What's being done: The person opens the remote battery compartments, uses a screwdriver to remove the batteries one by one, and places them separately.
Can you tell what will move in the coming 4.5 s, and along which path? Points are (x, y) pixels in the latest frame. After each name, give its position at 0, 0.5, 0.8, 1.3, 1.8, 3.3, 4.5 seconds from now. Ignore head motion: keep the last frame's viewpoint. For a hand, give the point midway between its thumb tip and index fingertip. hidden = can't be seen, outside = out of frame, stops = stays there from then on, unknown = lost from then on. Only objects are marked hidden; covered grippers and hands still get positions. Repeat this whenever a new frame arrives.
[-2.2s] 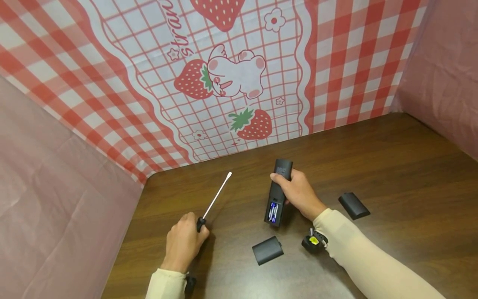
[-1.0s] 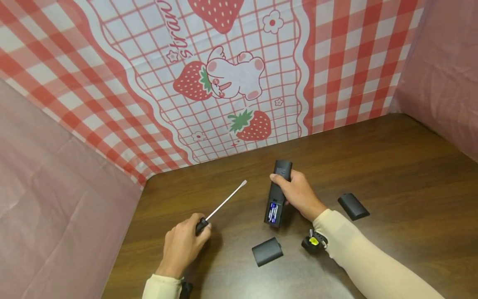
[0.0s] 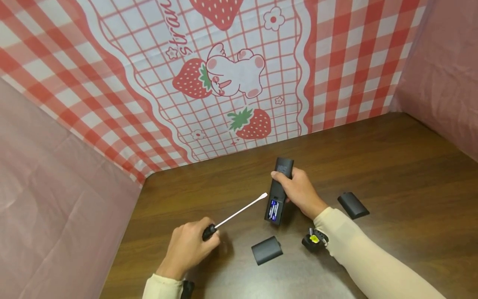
screwdriver with black and yellow handle: (220, 224) (223, 227) (223, 228) (225, 232) (230, 229) (244, 225) (250, 221)
black remote control: (279, 191) (279, 191) (278, 191) (281, 193) (285, 193) (291, 190) (296, 190)
blue and silver battery: (272, 209) (272, 209) (268, 210) (274, 212) (279, 212) (295, 212) (300, 210)
left hand: (219, 231) (221, 235) (220, 235) (220, 239) (222, 238) (247, 228) (252, 224)

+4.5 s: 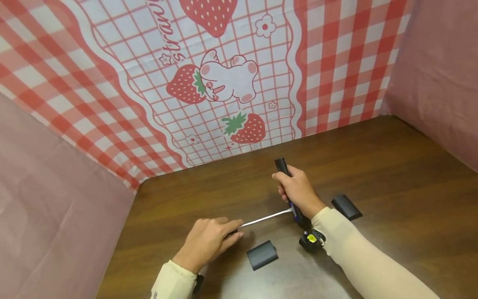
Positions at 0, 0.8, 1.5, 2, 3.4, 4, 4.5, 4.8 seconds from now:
screwdriver with black and yellow handle: (245, 225) (249, 224) (250, 225) (250, 221) (240, 206) (240, 205) (239, 203) (239, 201)
black remote control: (290, 193) (295, 191) (296, 192) (294, 192) (277, 180) stops
blue and silver battery: (294, 213) (307, 243) stops
left hand: (247, 228) (255, 226) (256, 226) (253, 224) (243, 209) (244, 208) stops
right hand: (279, 178) (287, 176) (285, 178) (283, 179) (266, 172) stops

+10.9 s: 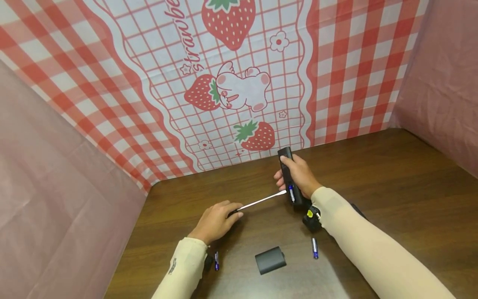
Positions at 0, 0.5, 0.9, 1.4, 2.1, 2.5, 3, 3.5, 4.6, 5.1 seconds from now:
screwdriver with black and yellow handle: (245, 207) (245, 207) (246, 207) (247, 206) (249, 207) (251, 208) (251, 209) (252, 210) (253, 212) (255, 214)
blue and silver battery: (292, 194) (290, 191) (289, 193) (293, 195) (291, 193) (294, 192) (295, 196) (291, 194) (291, 196) (283, 231)
left hand: (248, 210) (248, 209) (249, 210) (250, 209) (252, 209) (254, 210) (254, 212) (256, 212) (257, 214) (260, 215)
right hand: (285, 159) (284, 158) (281, 159) (283, 160) (283, 164) (284, 165) (284, 165) (284, 165) (283, 167) (280, 168)

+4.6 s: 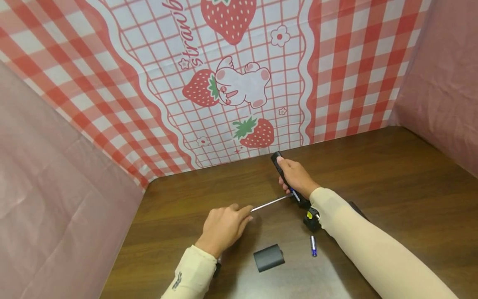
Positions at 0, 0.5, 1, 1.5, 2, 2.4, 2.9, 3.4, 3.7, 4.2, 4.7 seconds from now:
screwdriver with black and yellow handle: (252, 210) (255, 212) (253, 214) (252, 213) (252, 214) (252, 214) (248, 216) (243, 218) (238, 219) (230, 219) (218, 217)
blue and silver battery: (296, 196) (287, 233) stops
left hand: (256, 212) (259, 213) (258, 215) (257, 214) (257, 214) (255, 215) (249, 218) (244, 221) (240, 222) (233, 221) (223, 219)

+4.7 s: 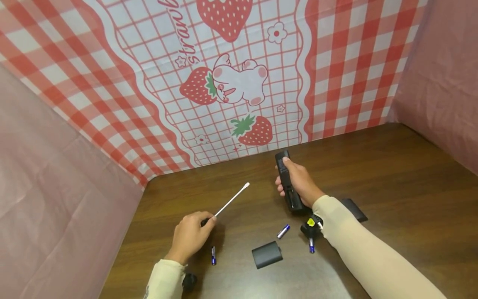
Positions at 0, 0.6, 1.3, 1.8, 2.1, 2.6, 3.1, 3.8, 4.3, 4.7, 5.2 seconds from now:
screwdriver with black and yellow handle: (216, 215) (209, 214) (205, 215) (204, 218) (206, 220) stops
black remote control: (289, 183) (290, 184) (290, 182) (285, 181) (279, 182) (274, 186) (272, 189) (265, 200) (260, 201) (255, 202) (253, 203)
left hand: (221, 217) (216, 216) (212, 214) (212, 216) (212, 218) (212, 220) (213, 221) (210, 211) (229, 215) (251, 218) (257, 218)
right hand: (284, 162) (285, 163) (285, 162) (278, 162) (272, 163) (268, 168) (267, 170) (260, 182) (257, 184) (253, 184) (253, 184)

